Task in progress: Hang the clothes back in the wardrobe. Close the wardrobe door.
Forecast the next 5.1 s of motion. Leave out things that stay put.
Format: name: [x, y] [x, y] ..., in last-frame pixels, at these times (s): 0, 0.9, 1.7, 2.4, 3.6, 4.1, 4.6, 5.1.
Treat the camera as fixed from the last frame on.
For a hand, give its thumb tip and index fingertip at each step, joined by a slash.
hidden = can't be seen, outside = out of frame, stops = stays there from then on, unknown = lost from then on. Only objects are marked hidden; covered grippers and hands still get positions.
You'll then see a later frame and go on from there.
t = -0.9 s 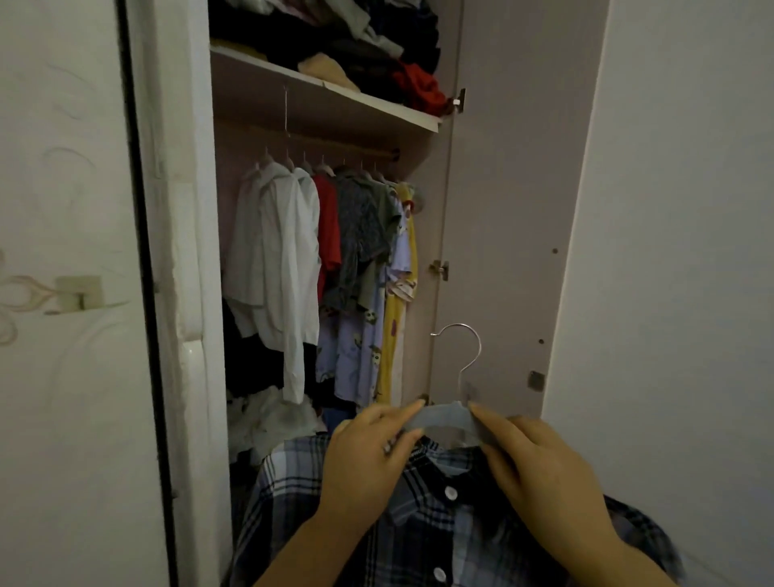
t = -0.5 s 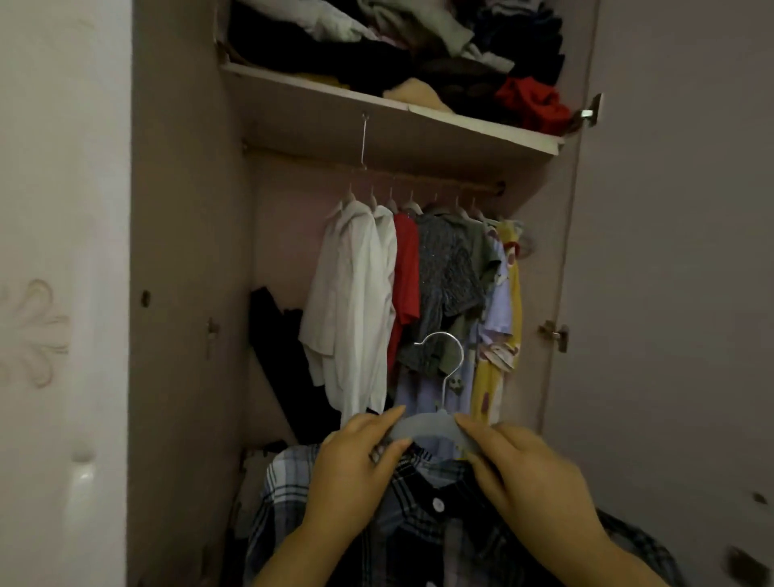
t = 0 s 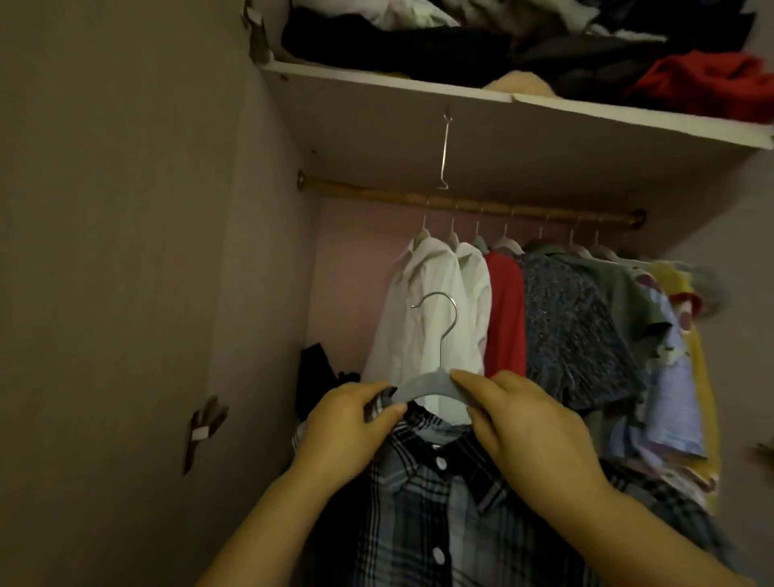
plaid shirt on a gray hanger: [447, 520] [400, 318] [370, 313] [375, 347] hidden hidden hidden hidden
white ornate left-hinged wardrobe door: [109, 303] [109, 303] [109, 303] [109, 303] [109, 303] [184, 241] [308, 289] [367, 314]
left hand: [403, 401]/[396, 372] [308, 288]/[307, 257] [287, 276]/[288, 254] [296, 341]/[293, 323] unknown
right hand: [461, 401]/[440, 355] [422, 242]/[412, 227] [377, 248]/[378, 233] [358, 389]/[346, 373] unknown

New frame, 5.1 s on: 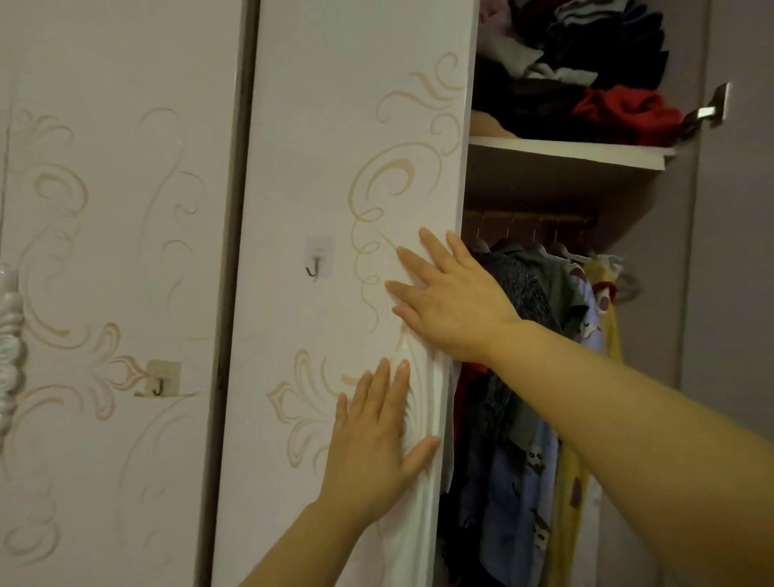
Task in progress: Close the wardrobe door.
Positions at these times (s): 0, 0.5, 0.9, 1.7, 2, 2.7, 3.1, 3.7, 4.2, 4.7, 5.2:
white ornate left-hinged wardrobe door: [345, 303] [346, 314] [332, 311] [371, 299] stops
white ornate right-hinged wardrobe door: [734, 278] [734, 278] [734, 278] [734, 278] [734, 278] outside outside [632, 324] [573, 321] [556, 313] [567, 329]
left hand: [436, 433]/[394, 364] [435, 409]/[429, 364] [424, 393]/[424, 358] [486, 392]/[486, 356] [674, 422]/[671, 380] outside outside [606, 293]/[606, 262] [490, 292]/[501, 270] [479, 301]/[486, 276] [470, 318]/[473, 291]
right hand: [391, 300]/[381, 269] [421, 311]/[410, 280] [424, 318]/[417, 291] [499, 324]/[503, 302] [757, 367]/[764, 331] outside outside [595, 399]/[610, 350] [471, 370]/[493, 337] [466, 357]/[479, 334] [464, 362]/[477, 332]

